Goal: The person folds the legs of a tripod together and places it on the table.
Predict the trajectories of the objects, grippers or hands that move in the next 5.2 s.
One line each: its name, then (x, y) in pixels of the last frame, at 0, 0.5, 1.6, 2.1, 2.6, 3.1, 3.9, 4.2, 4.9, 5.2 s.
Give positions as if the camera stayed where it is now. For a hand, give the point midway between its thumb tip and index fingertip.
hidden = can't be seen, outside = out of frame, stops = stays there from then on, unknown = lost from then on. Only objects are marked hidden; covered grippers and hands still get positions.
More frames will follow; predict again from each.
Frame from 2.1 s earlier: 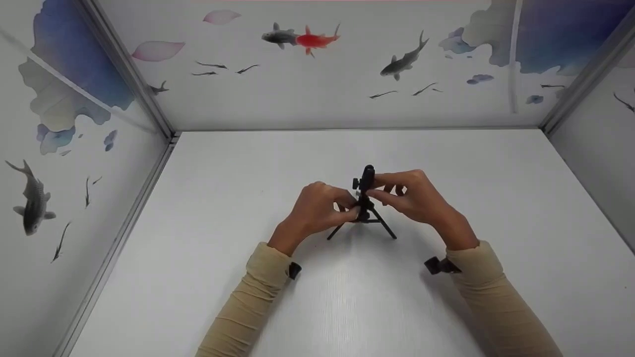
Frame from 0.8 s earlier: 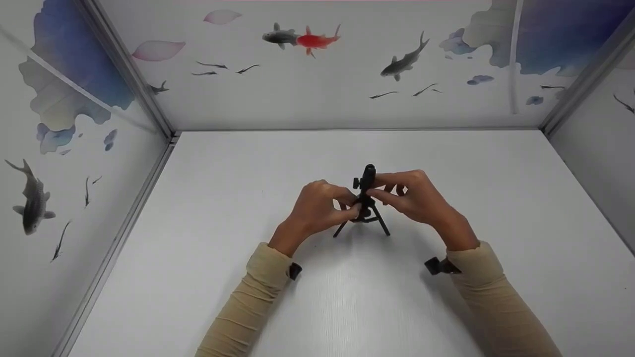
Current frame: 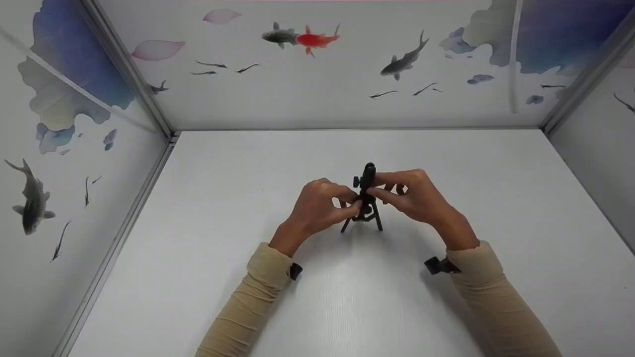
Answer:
left hand: (362, 203) (362, 203) (357, 217) stops
right hand: (372, 190) (373, 189) (380, 210) (375, 220) stops

